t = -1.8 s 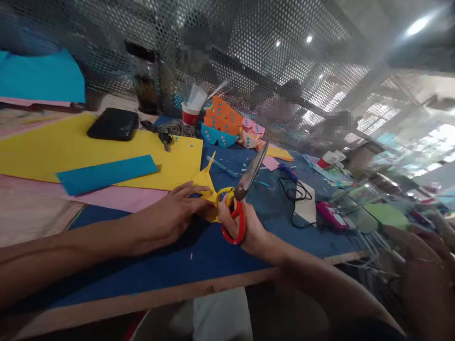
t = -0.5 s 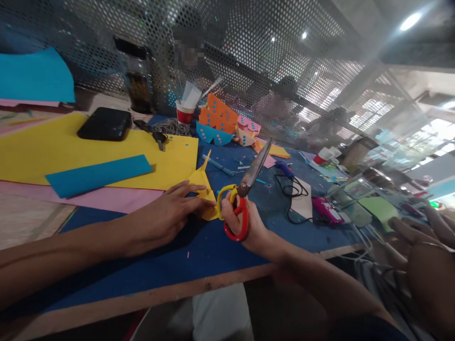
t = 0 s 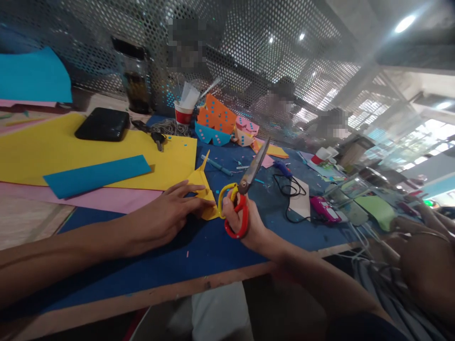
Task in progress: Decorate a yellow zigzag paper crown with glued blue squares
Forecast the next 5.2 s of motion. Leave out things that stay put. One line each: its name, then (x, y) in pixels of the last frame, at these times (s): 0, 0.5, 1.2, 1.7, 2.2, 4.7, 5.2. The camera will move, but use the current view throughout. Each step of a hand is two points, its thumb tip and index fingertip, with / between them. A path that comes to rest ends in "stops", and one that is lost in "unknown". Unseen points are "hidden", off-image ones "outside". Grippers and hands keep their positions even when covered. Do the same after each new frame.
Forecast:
scissors with red and yellow handles: (242, 189) (243, 193) (241, 190) (237, 192) (256, 168) (277, 185) (277, 185)
folded yellow paper crown: (202, 190) (202, 191) (202, 190) (201, 188) (204, 190) (195, 211) (197, 169)
left hand: (176, 217)/(213, 206) (178, 215)/(211, 208) (180, 214)/(212, 207) (180, 214)/(211, 207) (180, 213)/(207, 214) (195, 202)/(204, 186) (181, 174)/(175, 165)
right hand: (223, 200)/(226, 202) (220, 204)/(223, 209) (222, 202)/(227, 208) (218, 204)/(221, 202) (248, 178)/(257, 177) (224, 189)/(218, 177) (235, 175)/(230, 174)

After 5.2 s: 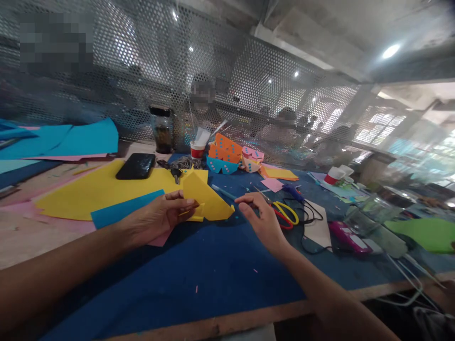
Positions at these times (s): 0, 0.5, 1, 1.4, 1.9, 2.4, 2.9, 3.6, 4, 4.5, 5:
folded yellow paper crown: (207, 199) (207, 198) (209, 201) (215, 199) (218, 202) (214, 206) (214, 206) (215, 206) (217, 209) (200, 273) (201, 266)
left hand: (193, 204)/(188, 197) (193, 206)/(185, 200) (202, 212)/(203, 200) (196, 208)/(197, 201) (189, 198)/(190, 197) (197, 208)/(190, 200) (196, 206)/(191, 201) (195, 206)/(194, 201) (201, 211)/(198, 205) (199, 232)/(202, 232) (196, 227)/(200, 226)
right hand: (241, 203)/(236, 202) (247, 199)/(239, 198) (239, 206)/(238, 205) (244, 202)/(244, 201) (246, 202)/(245, 202) (243, 203)/(241, 203) (249, 201)/(242, 198) (251, 203)/(241, 198) (254, 201)/(243, 199) (250, 184)/(246, 182) (222, 203)/(223, 200)

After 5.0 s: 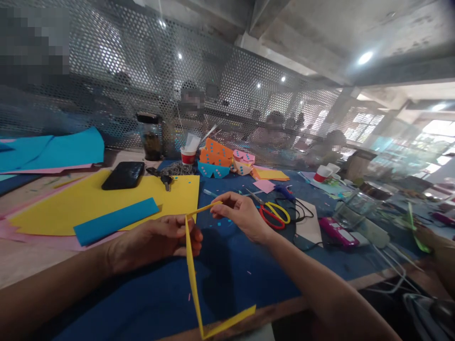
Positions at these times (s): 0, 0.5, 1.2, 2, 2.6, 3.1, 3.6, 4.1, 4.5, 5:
folded yellow paper crown: (193, 273) (181, 280) (173, 294) (173, 299) (173, 299) (172, 299) (171, 297) (165, 299) (160, 302) (156, 302)
left hand: (187, 233)/(192, 232) (201, 222)/(199, 225) (199, 224)/(199, 229) (199, 230)/(197, 236) (199, 232)/(198, 238) (200, 231)/(201, 235) (200, 231)/(199, 234) (198, 232)/(196, 237) (200, 231)/(197, 235) (202, 229)/(201, 235)
right hand: (212, 207)/(214, 204) (205, 218)/(205, 219) (202, 224)/(202, 225) (199, 221)/(201, 226) (194, 233)/(199, 232) (195, 232)/(200, 232) (203, 231)/(202, 233) (200, 236)/(203, 238) (201, 237)/(200, 236) (200, 229)/(203, 230)

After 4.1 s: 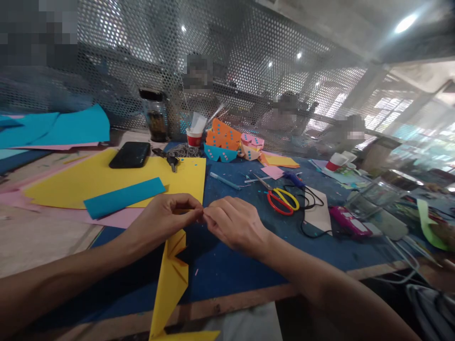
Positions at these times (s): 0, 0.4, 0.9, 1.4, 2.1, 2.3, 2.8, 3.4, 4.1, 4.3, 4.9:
folded yellow paper crown: (172, 273) (167, 275) (164, 274) (163, 274) (162, 277) (161, 274) (161, 275) (159, 276) (159, 273) (159, 259) (156, 236)
left hand: (204, 212)/(202, 218) (206, 211)/(203, 215) (208, 210)/(207, 216) (206, 208)/(200, 206) (206, 215)/(203, 214) (207, 209)/(201, 209) (207, 211)/(201, 209) (209, 211)/(202, 209) (206, 207)/(200, 206) (201, 197)/(194, 195) (186, 178)/(181, 178)
right hand: (206, 216)/(209, 219) (207, 217)/(206, 216) (206, 210)/(209, 211) (206, 206)/(206, 210) (206, 213)/(210, 217) (213, 198)/(208, 211) (207, 207)/(208, 211) (205, 206)/(207, 212) (205, 201)/(207, 206) (216, 195)/(211, 194) (173, 301)/(178, 242)

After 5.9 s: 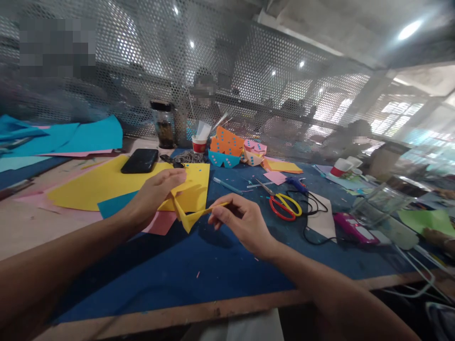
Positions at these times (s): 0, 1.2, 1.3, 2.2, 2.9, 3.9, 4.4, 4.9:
folded yellow paper crown: (183, 209) (194, 196) (194, 195) (197, 192) stops
left hand: (189, 174)/(188, 174) (207, 216)/(208, 214) (205, 214)/(207, 215) (204, 213)/(205, 218) (206, 215)/(205, 219) (200, 216)/(207, 221) (204, 219)/(207, 223) (202, 220)/(207, 224)
right hand: (212, 209)/(212, 211) (211, 205)/(217, 207) (209, 207)/(216, 208) (207, 213)/(212, 215) (206, 214)/(212, 216) (209, 215)/(212, 225) (210, 218)/(212, 225) (208, 220)/(214, 227)

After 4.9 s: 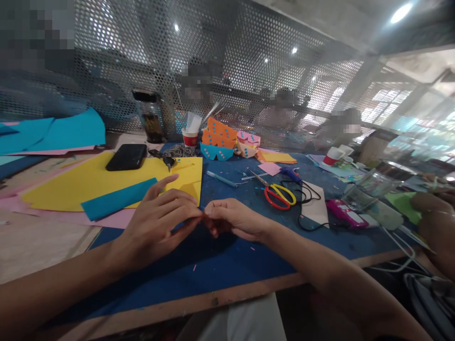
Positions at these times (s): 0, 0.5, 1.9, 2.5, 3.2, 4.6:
folded yellow paper crown: (188, 183) (187, 183) (187, 182) (186, 181) (185, 182) (199, 185)
left hand: (195, 214)/(200, 219) (196, 213)/(202, 215) (196, 212)/(201, 215) (196, 206)/(199, 209) (196, 199)/(191, 197) (187, 177)/(183, 163)
right hand: (201, 214)/(208, 220) (208, 213)/(213, 217) (203, 206)/(213, 215) (206, 196)/(212, 209) (201, 212)/(207, 213) (216, 188)/(220, 193)

